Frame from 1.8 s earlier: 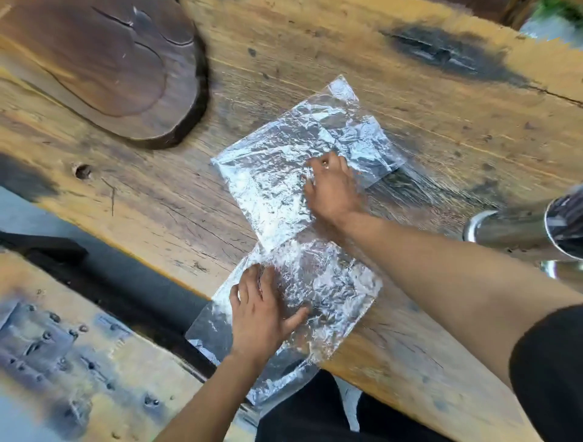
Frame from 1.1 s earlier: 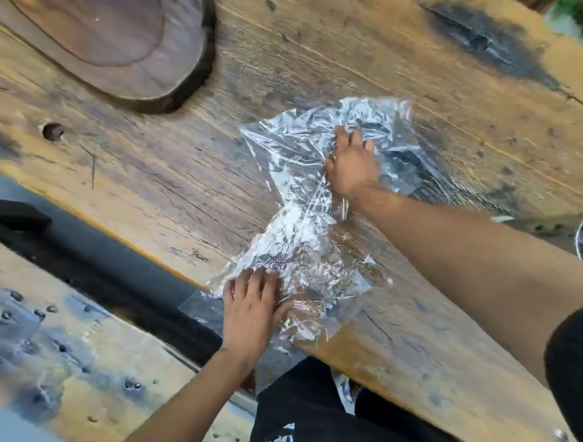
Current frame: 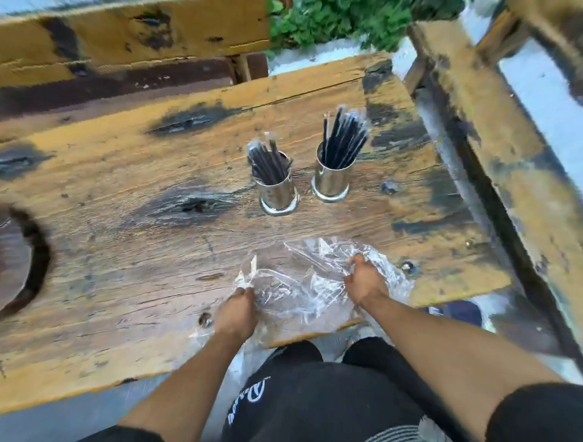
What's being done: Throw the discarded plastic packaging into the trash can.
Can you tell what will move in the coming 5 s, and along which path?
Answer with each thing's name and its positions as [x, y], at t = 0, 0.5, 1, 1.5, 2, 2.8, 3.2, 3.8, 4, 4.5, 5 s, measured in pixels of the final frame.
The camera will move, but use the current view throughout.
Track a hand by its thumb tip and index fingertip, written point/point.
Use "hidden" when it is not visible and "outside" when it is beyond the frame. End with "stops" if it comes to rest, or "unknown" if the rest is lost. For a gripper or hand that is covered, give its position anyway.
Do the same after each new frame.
clear plastic packaging bag: [351, 272] [469, 306] [505, 342] [548, 387] [482, 368] [431, 348] [435, 341] hidden hidden hidden hidden
clear plastic packaging bag: [255, 305] [357, 281] [427, 270] [516, 337] [470, 328] [428, 317] [431, 318] hidden hidden hidden hidden
left hand: [254, 305]/[255, 297] [360, 279]/[353, 281] [439, 281]/[438, 272] [532, 319]/[519, 312] [480, 328]/[471, 311] [429, 328]/[426, 321] [431, 317]/[430, 316] [456, 332]/[445, 329] [465, 333]/[452, 334] [415, 326]/[409, 333] [320, 315]/[319, 328]
right hand: [353, 276]/[357, 266] [474, 307]/[478, 300] [541, 373]/[551, 367] [570, 395]/[582, 400] [494, 358]/[490, 360] [435, 343]/[430, 343] [437, 344]/[442, 342] [473, 356]/[463, 361] [486, 365]/[476, 372] [465, 360]/[462, 363] [385, 321]/[387, 330]

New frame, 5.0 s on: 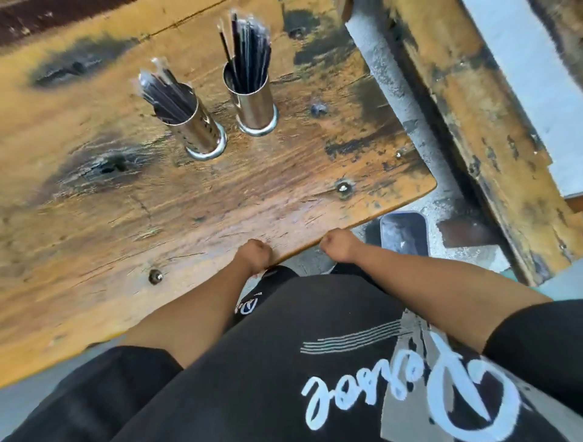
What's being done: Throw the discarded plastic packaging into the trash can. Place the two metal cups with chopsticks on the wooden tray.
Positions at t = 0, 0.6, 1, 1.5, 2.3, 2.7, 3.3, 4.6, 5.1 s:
metal cup with brown chopsticks: [191, 126] [191, 126] [191, 126] [191, 126] [194, 128] [196, 136] [196, 177] [53, 390] outside
metal cup with black chopsticks: [251, 96] [251, 96] [251, 96] [251, 96] [255, 101] [251, 105] [247, 141] [103, 314] [31, 341]
left hand: [263, 249]/[263, 261] [226, 242]/[228, 245] [206, 188]/[184, 189] [198, 155]/[161, 151] [212, 127]/[180, 112] [214, 137]/[183, 122] [221, 181]/[192, 172] [64, 399]/[21, 418] outside
right hand: [323, 241]/[326, 249] [297, 209]/[301, 215] [274, 161]/[280, 155] [254, 131]/[274, 103] [241, 116]/[260, 91] [236, 115]/[258, 94] [246, 164]/[252, 129] [99, 357]/[94, 310] [21, 386]/[25, 341]

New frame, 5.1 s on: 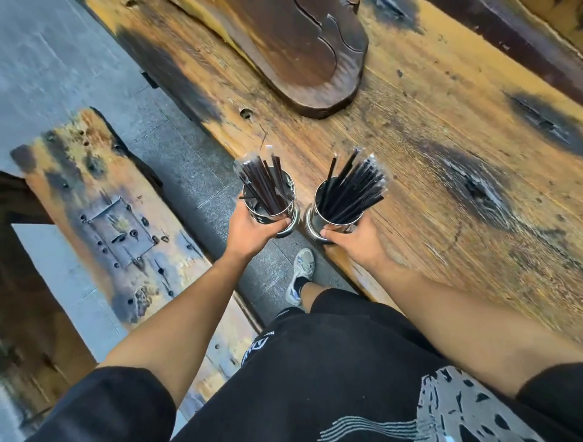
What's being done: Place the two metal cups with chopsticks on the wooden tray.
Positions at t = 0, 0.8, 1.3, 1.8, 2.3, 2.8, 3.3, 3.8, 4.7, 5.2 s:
metal cup with brown chopsticks: [271, 202] [211, 79] [175, 29] outside outside outside outside outside stops
metal cup with black chopsticks: [335, 210] [275, 97] [230, 44] [243, 5] outside outside outside outside stops
left hand: [287, 225]/[269, 205] [224, 103]/[207, 79] [181, 43]/[172, 28] outside outside outside outside outside [178, 34]/[182, 37] [155, 68]/[153, 73]
right hand: [320, 232]/[343, 210] [257, 112]/[287, 98] [211, 56]/[239, 46] [222, 13]/[254, 14] outside outside outside/[278, 1] [250, 5]/[280, 14] [214, 67]/[210, 68] [180, 97]/[175, 99]

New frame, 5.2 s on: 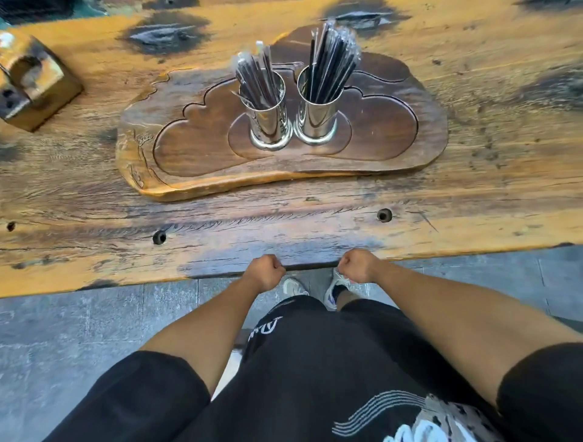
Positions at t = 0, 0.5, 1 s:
right hand: [342, 267]/[344, 274] [349, 278]/[356, 285] [346, 270]/[349, 277]

